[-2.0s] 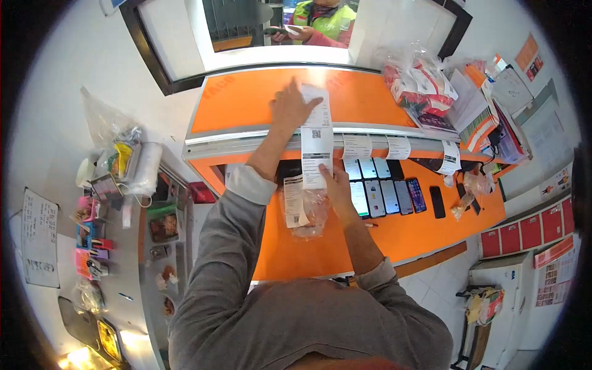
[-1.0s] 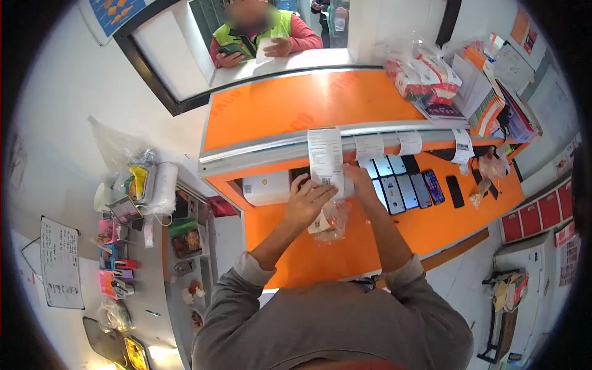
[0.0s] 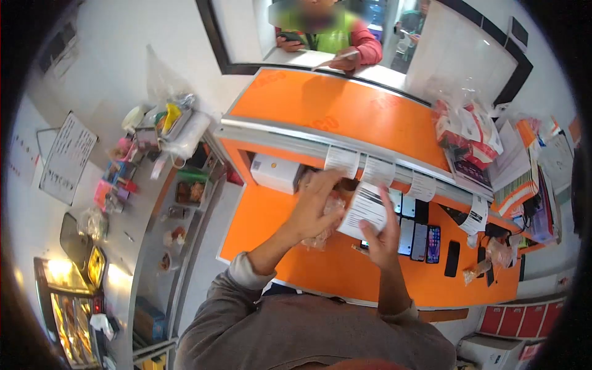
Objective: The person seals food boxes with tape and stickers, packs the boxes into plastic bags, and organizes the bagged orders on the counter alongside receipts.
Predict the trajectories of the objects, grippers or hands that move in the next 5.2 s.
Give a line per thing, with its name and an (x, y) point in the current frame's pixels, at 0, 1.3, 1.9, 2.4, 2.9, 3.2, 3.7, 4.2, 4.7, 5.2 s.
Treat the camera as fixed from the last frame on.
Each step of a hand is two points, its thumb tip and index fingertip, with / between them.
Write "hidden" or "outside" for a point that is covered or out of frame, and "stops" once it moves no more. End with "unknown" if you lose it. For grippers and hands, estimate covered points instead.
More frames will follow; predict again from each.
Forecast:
white order ticket with black stripe: (364, 211) (131, 304) (48, 308) (51, 308) (51, 315) (54, 324) hidden hidden hidden hidden
small white order slip: hidden hidden (109, 323) (109, 323) (109, 323) (109, 323) (109, 323) (109, 324) (121, 292) (116, 293)
blue pen: (125, 246) (125, 246) (125, 246) (125, 246) (125, 246) (125, 246) (125, 246) (125, 246) (124, 242) (109, 254)
left hand: (346, 212)/(341, 172) (107, 324)/(105, 319) (112, 357)/(114, 356) unknown
right hand: (364, 223)/(381, 190) (122, 319)/(119, 316) unknown

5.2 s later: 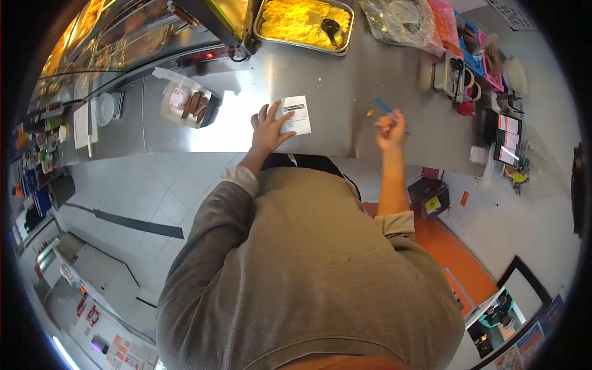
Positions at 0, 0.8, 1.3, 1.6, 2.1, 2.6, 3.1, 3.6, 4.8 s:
orange Mang Katsu food box: (188, 104) (188, 104) (188, 104) (185, 103) (232, 115) (265, 116) (269, 112) (267, 115) (259, 116)
small white order slip: (295, 115) (295, 113) (295, 115) (298, 103) (310, 95) stops
blue pen: (388, 112) (306, 139) (311, 124) (300, 105) (318, 94) stops
green sauce packet: hidden hidden hidden hidden hidden hidden (426, 25) (258, 117) hidden
left hand: (293, 135)/(292, 114) (295, 137)/(292, 114) (294, 137)/(290, 113) (229, 103)/(211, 91) (203, 103)/(204, 101) (233, 117)/(236, 117) (237, 120)/(242, 120) (239, 123)/(239, 121) (279, 174)/(275, 179)
right hand: (399, 113)/(395, 114) (304, 139)/(303, 132) (309, 129)/(307, 122) (308, 116)/(297, 103) (393, 38)/(395, 32) (400, 28)/(403, 29) (424, 23)/(431, 23) (291, 110)/(288, 93) (478, 49)/(476, 49)

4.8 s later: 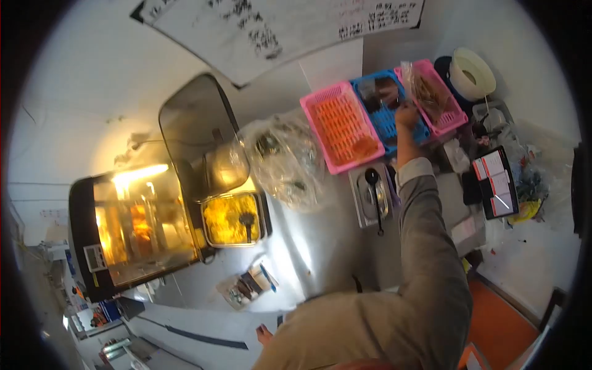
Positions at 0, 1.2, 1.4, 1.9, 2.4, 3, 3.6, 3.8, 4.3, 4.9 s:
dark sauce packet: (400, 101) hidden hidden (246, 293) hidden hidden hidden hidden hidden hidden
left hand: (262, 325)/(263, 327) (235, 303)/(234, 298) (237, 301)/(226, 295) (215, 302)/(223, 296) (228, 305)/(213, 293) (239, 314)/(228, 295) (242, 314)/(230, 297) stops
right hand: (402, 106)/(402, 106) (243, 293)/(244, 283) (248, 288)/(249, 279) (243, 282)/(246, 277) (243, 292)/(242, 278) (242, 288)/(248, 285) (250, 284)/(254, 276) (245, 293)/(242, 283) (254, 304)/(247, 300) (254, 305)/(253, 301)

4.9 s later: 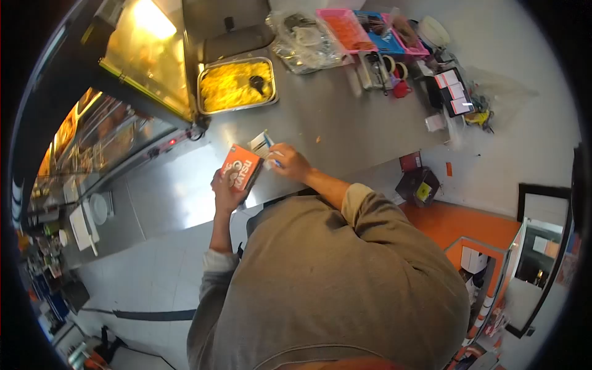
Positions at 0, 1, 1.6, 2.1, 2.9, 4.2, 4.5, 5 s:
orange Mang Katsu food box: (240, 169) (379, 119) (374, 110) (368, 119) stops
small white order slip: (263, 145) (263, 145) (263, 145) (265, 151) (372, 121) (377, 118) stops
piece of clear tape: hidden (407, 101) (381, 123) hidden hidden hidden hidden hidden
piece of clear tape: hidden hidden hidden hidden hidden (408, 93) (400, 109) (392, 131)
left hand: (246, 189)/(237, 169) (380, 139)/(377, 121) (378, 134)/(373, 111) (271, 144)/(251, 158) (371, 123)/(362, 116) (377, 137)/(369, 115) stops
right hand: (272, 164)/(272, 158) (408, 99)/(408, 100) (381, 122)/(384, 130) (376, 117)/(374, 116) (407, 98)/(407, 97) (411, 93)/(409, 92) (399, 106)/(399, 108) (392, 130)/(396, 138)

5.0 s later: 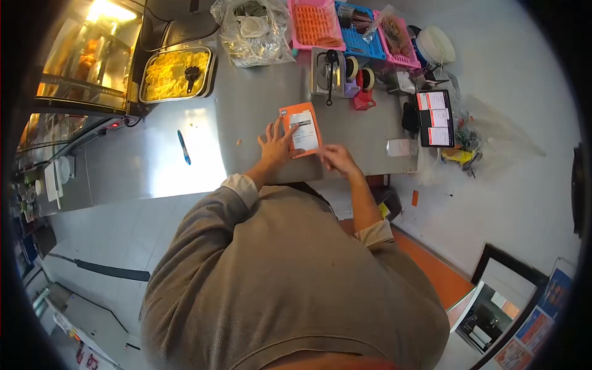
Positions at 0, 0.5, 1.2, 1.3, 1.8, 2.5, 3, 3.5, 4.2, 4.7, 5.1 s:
orange Mang Katsu food box: (301, 130) (301, 131) (314, 126) (320, 125) (322, 125) (299, 132) (294, 135) (293, 137) (271, 130) stops
small white order slip: (303, 130) (304, 132) (320, 126) (322, 124) (322, 126) (301, 133) (298, 136) (296, 137) (281, 134) (270, 131) (270, 131)
small clear plastic packet: hidden hidden hidden (410, 88) (385, 116) (311, 122) (293, 123) hidden hidden hidden hidden
clear plastic carrier bag: hidden hidden hidden hidden hidden hidden hidden hidden (429, 171) (445, 178) (488, 193)
left hand: (301, 154)/(297, 127) (299, 155)/(298, 127) (311, 152)/(318, 115) (324, 147)/(328, 118) (392, 112)/(389, 106) (289, 133)/(286, 123) (292, 133)/(289, 130) (295, 141)/(293, 111) (324, 112)/(292, 99) (405, 135)/(401, 128) (455, 162)/(454, 154)
right hand: (318, 149)/(322, 159) (314, 152)/(325, 153) (418, 86)/(420, 83) (416, 86)/(415, 84) (391, 133)/(391, 129) (316, 119)/(313, 111) (295, 119)/(293, 114) (348, 147)/(355, 137) (435, 176)/(432, 180) (458, 181)/(454, 179) (498, 201)/(496, 204)

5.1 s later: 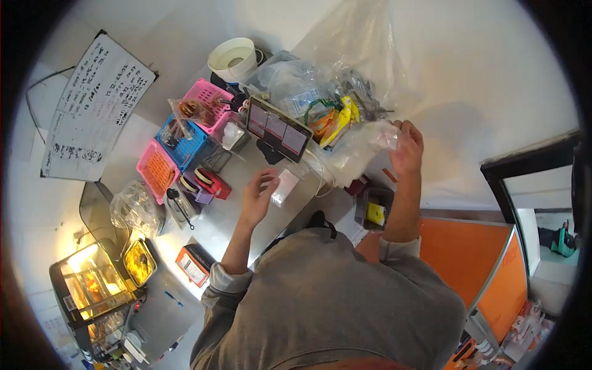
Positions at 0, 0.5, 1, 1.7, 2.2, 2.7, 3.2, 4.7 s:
orange Mang Katsu food box: (194, 265) (194, 265) (194, 265) (194, 265) (194, 265) (194, 265) (194, 265) (188, 278)
small white order slip: (191, 267) (191, 267) (191, 267) (191, 267) (191, 267) (191, 267) (191, 267) (184, 283)
clear plastic carrier bag: (368, 146) (249, 187) (171, 291) (171, 320) (188, 331) (154, 330) (166, 339) (175, 287)
left hand: (276, 181)/(275, 170) (219, 192)/(231, 190) (175, 300)/(174, 292) (173, 346)/(177, 344) (198, 343)/(194, 344) (175, 355)/(174, 356) (164, 357)/(166, 356) (180, 308)/(180, 304)
right hand: (399, 133)/(405, 138) (316, 212)/(330, 191) (181, 281)/(183, 277) (164, 285)/(170, 283) (172, 316)/(166, 316) (163, 312)/(165, 310) (161, 316)/(159, 309) (187, 286)/(172, 291)

